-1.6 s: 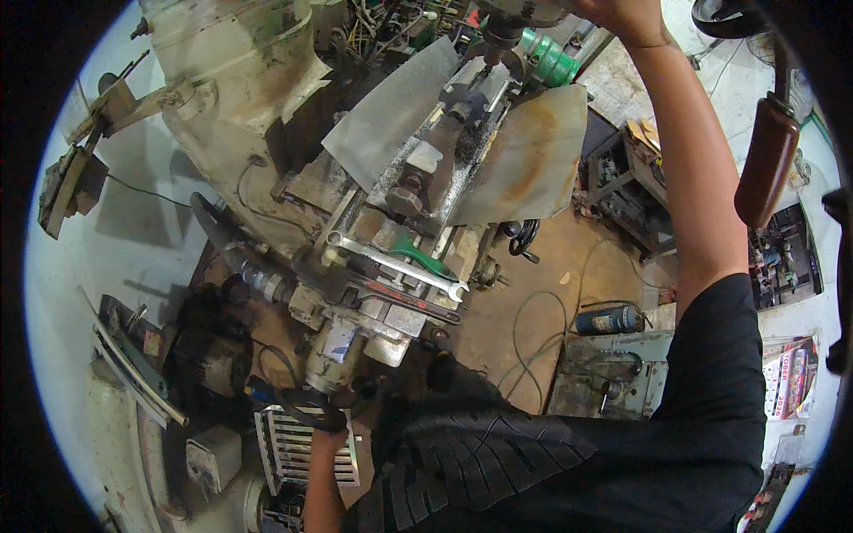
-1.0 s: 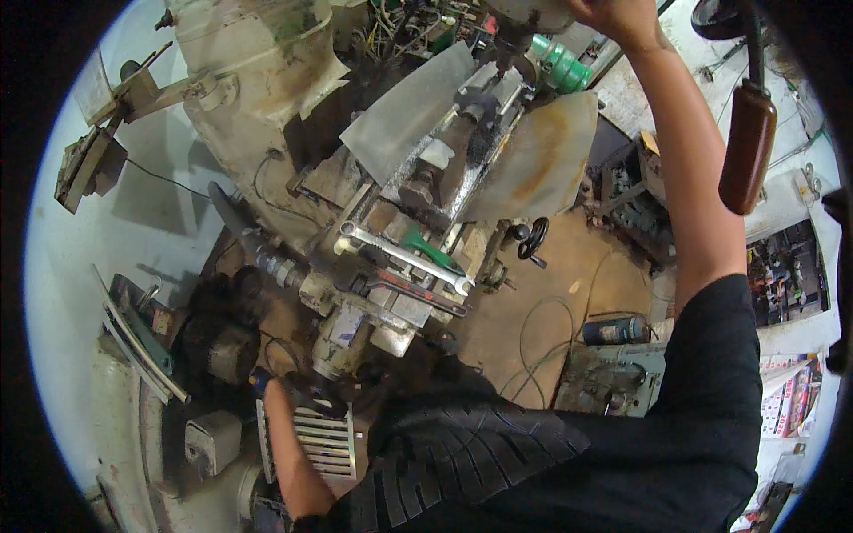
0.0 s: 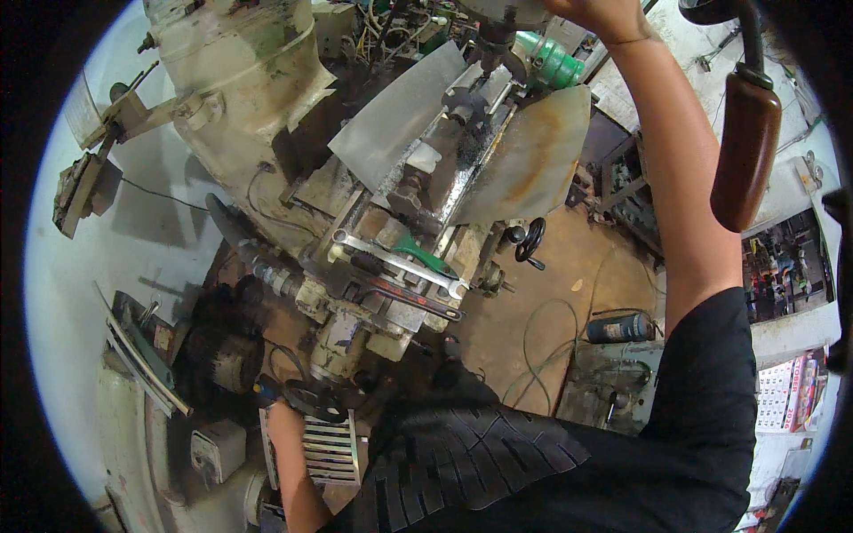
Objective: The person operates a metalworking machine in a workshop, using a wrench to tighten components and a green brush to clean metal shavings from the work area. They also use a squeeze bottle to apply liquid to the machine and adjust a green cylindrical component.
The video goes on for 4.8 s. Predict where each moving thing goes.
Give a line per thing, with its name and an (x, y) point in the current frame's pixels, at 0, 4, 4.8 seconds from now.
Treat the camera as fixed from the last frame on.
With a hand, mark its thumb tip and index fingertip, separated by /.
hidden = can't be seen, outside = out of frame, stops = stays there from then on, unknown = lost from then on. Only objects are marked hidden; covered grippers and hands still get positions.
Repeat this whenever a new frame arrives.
left hand: (306, 409)/(298, 402) (333, 421)/(329, 417) (305, 390)/(302, 381)

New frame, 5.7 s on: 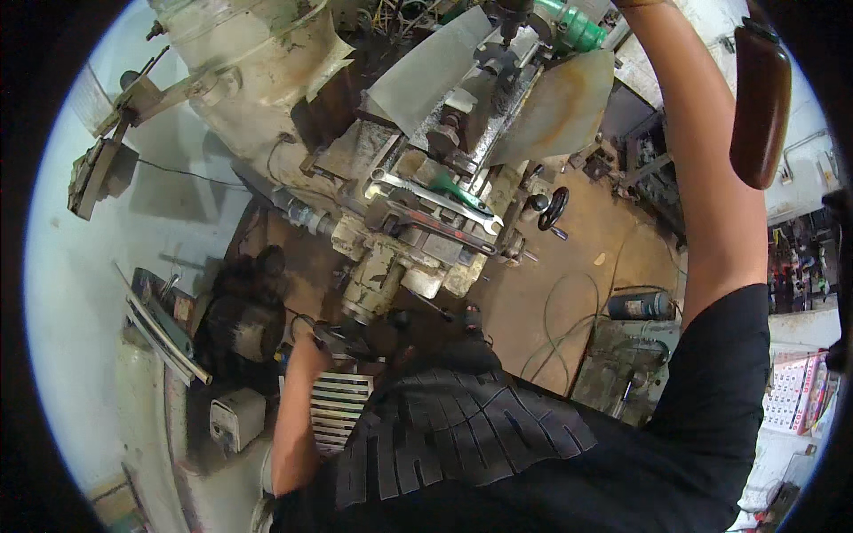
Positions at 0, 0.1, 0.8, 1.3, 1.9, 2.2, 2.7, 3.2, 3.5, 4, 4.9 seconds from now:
black table feed handwheel: (343, 341) (344, 342) (346, 338) (346, 338) (344, 335) (344, 335) (344, 334) (358, 318) (367, 309) (364, 312) (374, 304)
left hand: (332, 344)/(324, 335) (346, 358)/(338, 347) (351, 349)/(342, 334) (351, 339)/(344, 324) (333, 336)/(322, 325) (365, 347)/(355, 330) (342, 334)/(333, 321) (335, 313)/(331, 305) (370, 324)/(355, 313) (383, 345)/(377, 342) (375, 330)/(367, 317)
right hand: outside outside outside outside outside outside outside outside outside outside (621, 202)/(619, 200)

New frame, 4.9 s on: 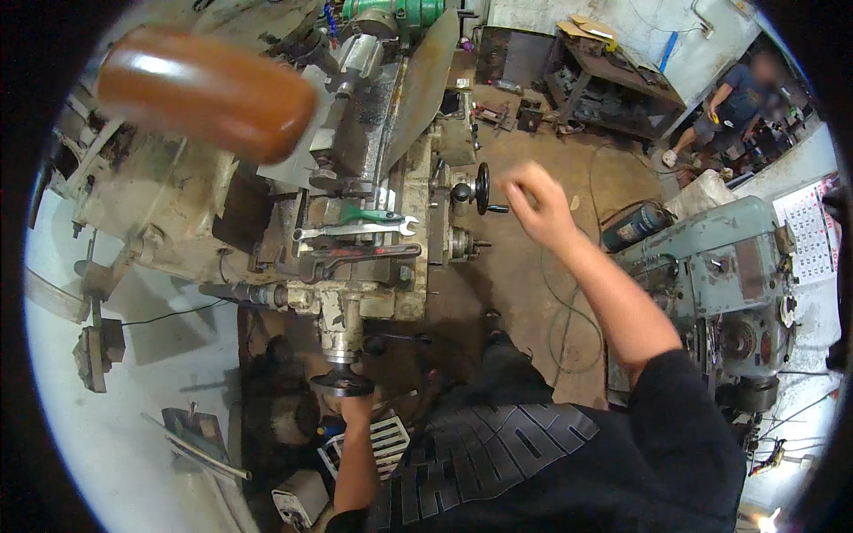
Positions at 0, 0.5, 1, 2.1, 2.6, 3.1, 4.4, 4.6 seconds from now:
black table feed handwheel: (341, 384) (359, 369) (371, 356) hidden (326, 312) (326, 312) hidden hidden
dark red pipe wrench: (363, 256) (363, 256) (363, 256) (361, 187) (372, 176) (358, 157) (354, 256) (374, 247)
left hand: (373, 387)/(364, 378) (359, 383)/(348, 389) (351, 384)/(349, 390) (285, 223)/(291, 233) (318, 200)/(333, 200) (321, 184)/(334, 175) (281, 251)/(272, 255) (311, 208)/(292, 205)
right hand: (511, 189)/(509, 188) (578, 368)/(577, 369) (545, 258)/(546, 262) (398, 173)/(405, 178) (403, 142)/(407, 133) (335, 96)/(339, 115) (396, 268)/(412, 286) (419, 255)/(431, 269)

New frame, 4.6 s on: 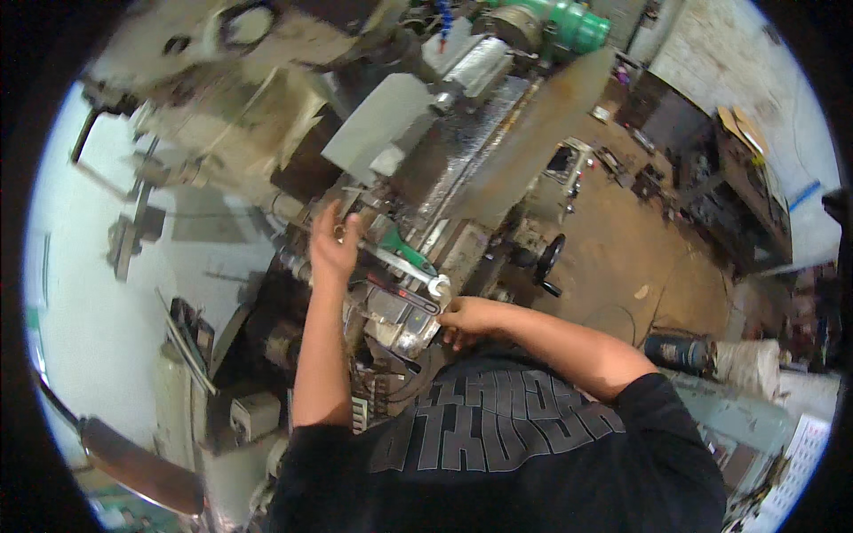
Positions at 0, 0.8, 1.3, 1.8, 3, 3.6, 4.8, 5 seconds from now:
left hand: (355, 221)/(341, 206) (317, 201)/(341, 212) (521, 342)/(517, 342) (560, 317)/(558, 322) (649, 274)/(649, 270) (617, 172)/(610, 174) (604, 81)/(603, 92) (610, 73)/(612, 86)
right hand: (437, 316)/(443, 329) (614, 386)/(610, 396) (644, 387)/(636, 390) (672, 327)/(662, 325) outside outside (622, 53)/(620, 55) (618, 63)/(616, 67)

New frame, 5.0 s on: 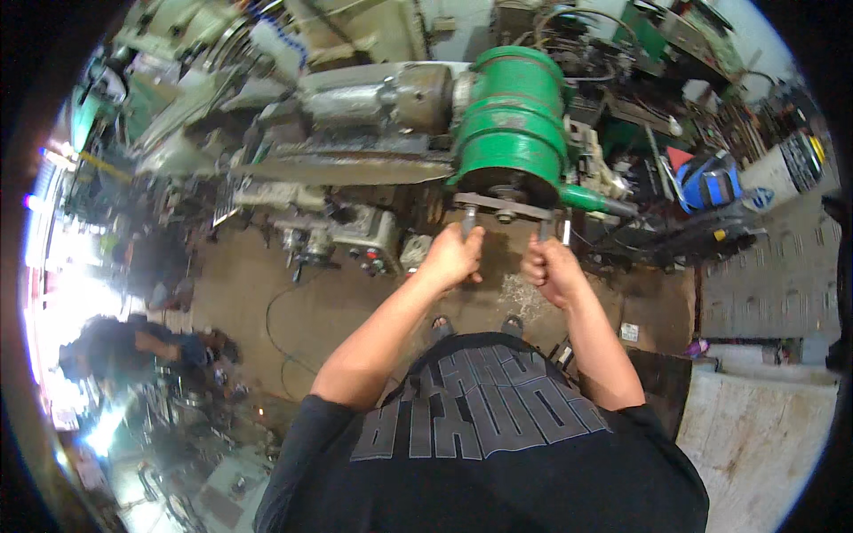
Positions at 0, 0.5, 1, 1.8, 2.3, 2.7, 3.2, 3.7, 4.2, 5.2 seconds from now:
left hand: (484, 229)/(476, 243) (507, 246)/(501, 258) (528, 247)/(524, 260) (480, 238)/(477, 255) (497, 246)/(492, 260) (527, 242)/(527, 257) (485, 228)/(487, 245) (472, 234)/(464, 249) (505, 236)/(482, 240) (490, 270)/(490, 222)
right hand: (529, 243)/(527, 245) (603, 164)/(607, 166) (599, 164)/(606, 170) (595, 166)/(608, 170) (595, 167)/(607, 170) (592, 167)/(605, 170) (593, 168)/(605, 170) (598, 164)/(607, 168) (515, 234)/(498, 233) (518, 242)/(515, 238)

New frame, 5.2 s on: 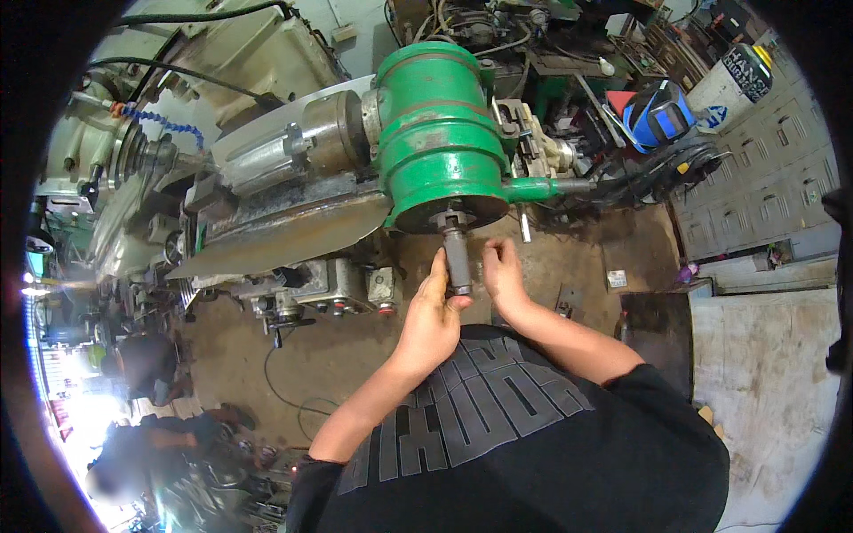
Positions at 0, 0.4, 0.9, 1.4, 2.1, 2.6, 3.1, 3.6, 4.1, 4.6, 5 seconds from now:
left hand: (457, 296)/(441, 247) (454, 281)/(439, 247) (417, 224)/(433, 222) (422, 235)/(424, 220) (442, 465)/(454, 471) (421, 464)/(432, 465) (335, 456)/(345, 459) (239, 393)/(242, 385) (181, 269)/(200, 273) (206, 181)/(213, 187) (205, 183)/(210, 184)
right hand: (478, 247)/(474, 242) (466, 249)/(462, 228) (505, 253)/(494, 238) (488, 31)/(484, 29) outside/(454, 9) outside (201, 93)/(217, 83) (91, 159)/(113, 136) (84, 166)/(109, 149) (84, 167)/(108, 153) (92, 152)/(116, 139)

